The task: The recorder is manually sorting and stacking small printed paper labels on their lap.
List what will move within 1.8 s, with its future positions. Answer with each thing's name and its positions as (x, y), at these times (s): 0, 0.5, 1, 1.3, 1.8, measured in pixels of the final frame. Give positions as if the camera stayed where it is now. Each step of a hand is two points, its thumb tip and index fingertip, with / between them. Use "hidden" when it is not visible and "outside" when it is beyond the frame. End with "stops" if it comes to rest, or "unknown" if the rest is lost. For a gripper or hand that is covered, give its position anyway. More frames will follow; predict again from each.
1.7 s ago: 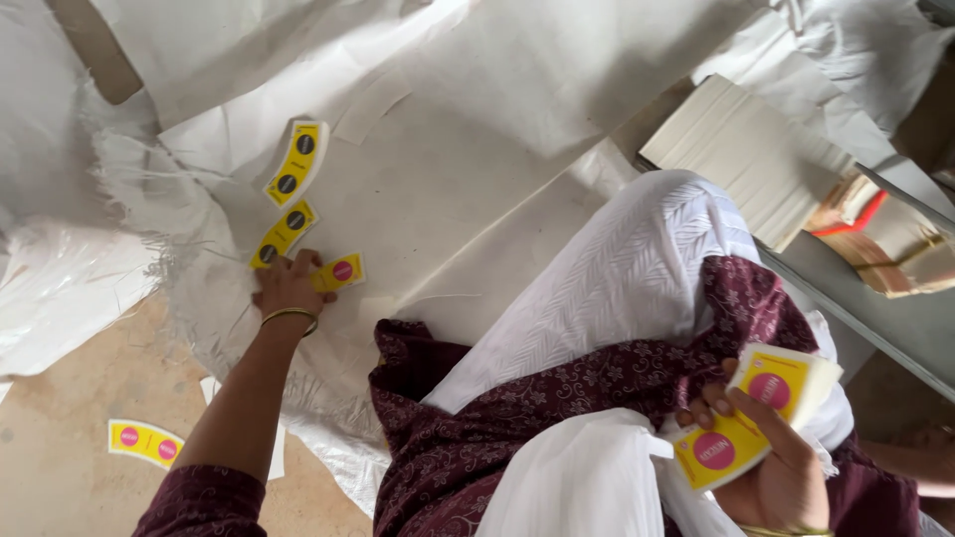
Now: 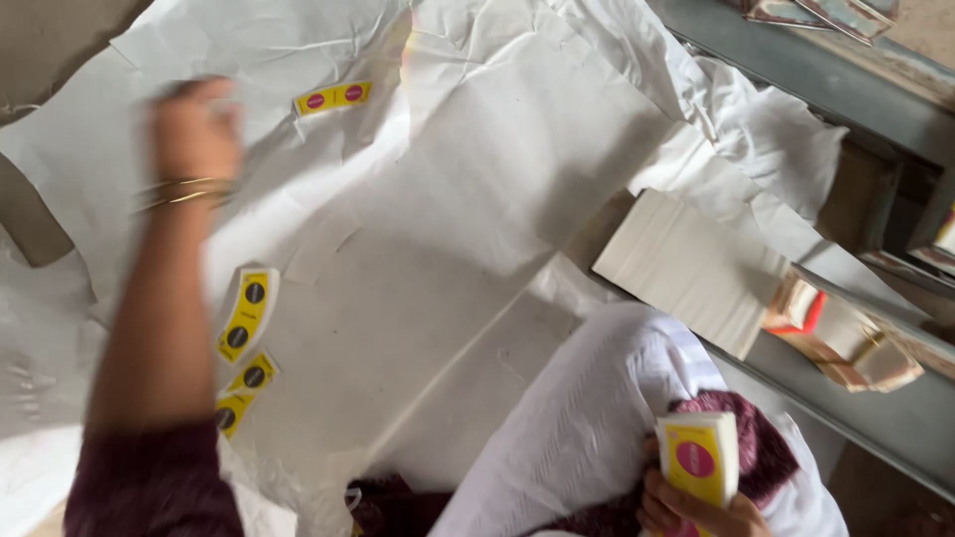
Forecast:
stack of yellow and pink labels: hidden hidden (681, 399) (681, 520) outside
yellow label with pink circles: (334, 97) (354, 95) (582, 246) (691, 473) hidden
left hand: (237, 127)/(232, 97) (347, 126)/(348, 83) (532, 278)/(565, 249) (646, 498)/(671, 488) outside

